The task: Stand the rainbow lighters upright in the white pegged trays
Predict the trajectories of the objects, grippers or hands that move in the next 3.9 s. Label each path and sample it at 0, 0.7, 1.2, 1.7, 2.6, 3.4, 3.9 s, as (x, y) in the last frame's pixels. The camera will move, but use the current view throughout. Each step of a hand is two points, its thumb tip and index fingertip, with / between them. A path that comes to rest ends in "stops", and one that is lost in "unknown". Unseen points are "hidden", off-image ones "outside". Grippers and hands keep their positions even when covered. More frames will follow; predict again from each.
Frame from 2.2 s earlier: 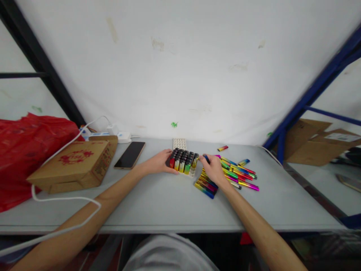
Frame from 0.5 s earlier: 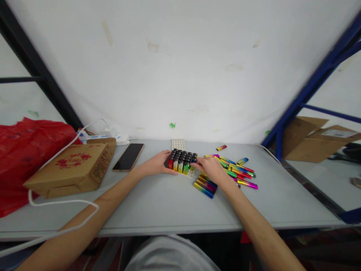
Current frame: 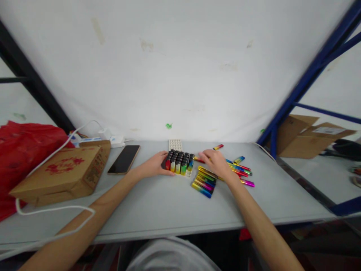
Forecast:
red and gold lighter: (218, 147) (217, 149) (211, 146) (207, 152) (196, 161) (192, 162) (192, 162)
right hand: (199, 153)/(201, 160) (216, 149)/(217, 149) (210, 139)/(210, 145) (199, 146)/(204, 159) (193, 158)/(198, 167) (203, 156)/(205, 162) (218, 157)/(217, 158)

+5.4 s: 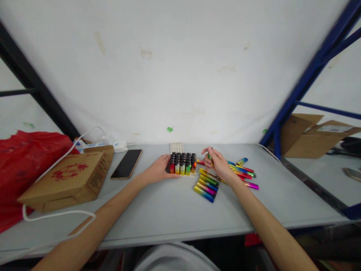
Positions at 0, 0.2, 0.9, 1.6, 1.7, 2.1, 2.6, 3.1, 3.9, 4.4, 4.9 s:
white pegged tray full of lighters: (182, 168) (181, 168) (182, 168) (182, 168) (182, 168) (182, 168) (182, 167) (188, 164) (199, 152) stops
white pegged tray, mostly empty: (177, 148) (177, 148) (177, 148) (177, 148) (177, 148) (177, 148) (177, 148) (177, 148) (177, 148) (177, 148) (182, 168)
green and gold lighter: (209, 156) (204, 159) (205, 158) (196, 169) stops
red and gold lighter: (201, 163) (201, 163) (201, 163) (201, 163) (201, 163) (201, 163) (203, 162) (208, 160) (216, 157) (216, 157) (217, 152)
left hand: (181, 177)/(178, 160) (180, 177)/(179, 160) (180, 177)/(178, 160) (180, 177)/(178, 161) (180, 177)/(178, 161) (181, 177)/(179, 159) (180, 176)/(177, 159) (184, 172)/(180, 154) (196, 159)/(192, 146) (181, 160)/(177, 151) (175, 175)/(177, 167)
right hand: (206, 147)/(202, 155) (200, 148)/(204, 163) (202, 150)/(199, 161) (194, 167)/(198, 170) (193, 168)/(197, 171) (201, 158)/(205, 166) (200, 163)/(198, 159) (209, 161)/(209, 161) (216, 160)/(218, 159) (214, 159)/(219, 158) (218, 152)/(219, 154)

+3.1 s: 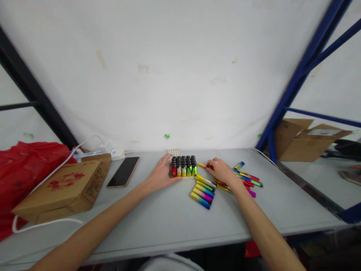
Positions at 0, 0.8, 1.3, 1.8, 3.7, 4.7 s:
white pegged tray full of lighters: (184, 170) (195, 158) stops
white pegged tray, mostly empty: (174, 152) (174, 152) (174, 152) (178, 174) (184, 173) (184, 173)
red and gold lighter: (205, 166) (213, 163) (213, 162) (213, 158) (202, 158) (177, 163)
left hand: (182, 179)/(178, 160) (194, 165)/(189, 152) (179, 166)/(175, 158) (172, 182)/(174, 174) (176, 183)/(175, 169) (179, 183)/(178, 168)
right hand: (206, 167)/(206, 167) (214, 166)/(216, 165) (211, 165)/(216, 164) (214, 158)/(216, 160) (197, 156)/(199, 164) (176, 161)/(179, 165)

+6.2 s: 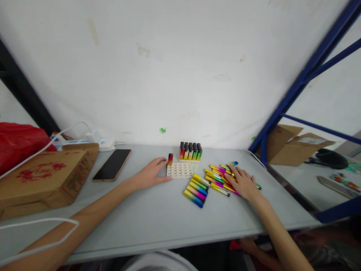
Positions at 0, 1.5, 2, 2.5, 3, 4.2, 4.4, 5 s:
white pegged tray, mostly empty: (180, 170) (176, 174) (180, 173) (180, 172) (179, 173) (177, 174) (175, 174) (174, 174)
magenta and gold lighter: (196, 193) (200, 177) (199, 160) (188, 158) (186, 163) (178, 165) (174, 166) (172, 164)
right hand: (227, 176)/(228, 168) (203, 179)/(198, 174) (195, 158)/(196, 161) (183, 151)/(188, 163) (180, 158)/(184, 169) (173, 162)/(176, 168) (171, 166)/(172, 168) (169, 167)/(173, 165)

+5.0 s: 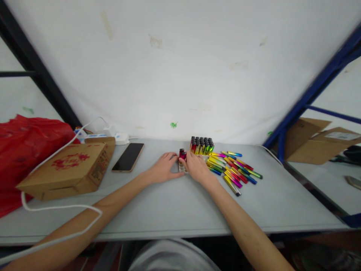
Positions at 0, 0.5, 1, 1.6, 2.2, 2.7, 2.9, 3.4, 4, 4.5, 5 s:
white pegged tray, mostly empty: (185, 167) (191, 165) (187, 169) (191, 164) (192, 166) (190, 168) (190, 168) (189, 169) (187, 169) (185, 168) (193, 165)
blue and gold lighter: (211, 179) (211, 179) (211, 174) (212, 154) (206, 159) (199, 159) (198, 162) (193, 158) (187, 159) (183, 159) (184, 161)
right hand: (180, 160)/(184, 158) (213, 168)/(211, 171) (213, 179)/(213, 176) (207, 145)/(205, 148) (198, 152)/(203, 164) (189, 155)/(195, 163) (189, 159)/(197, 167) (188, 157)/(192, 164) (183, 161)/(186, 163) (180, 163)/(185, 159) (232, 181)/(234, 185)

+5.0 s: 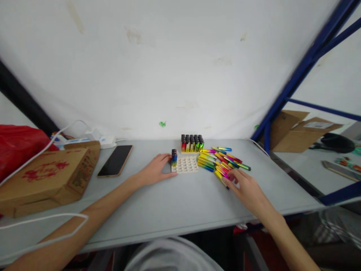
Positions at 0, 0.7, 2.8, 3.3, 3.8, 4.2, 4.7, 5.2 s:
silver and gold lighter: (222, 179) (220, 159) hidden (180, 164) (175, 164) stops
green and gold lighter: (206, 163) (206, 163) hidden hidden hidden hidden (208, 163) (193, 146)
right hand: (222, 176)/(225, 180) (224, 152)/(224, 152) unknown

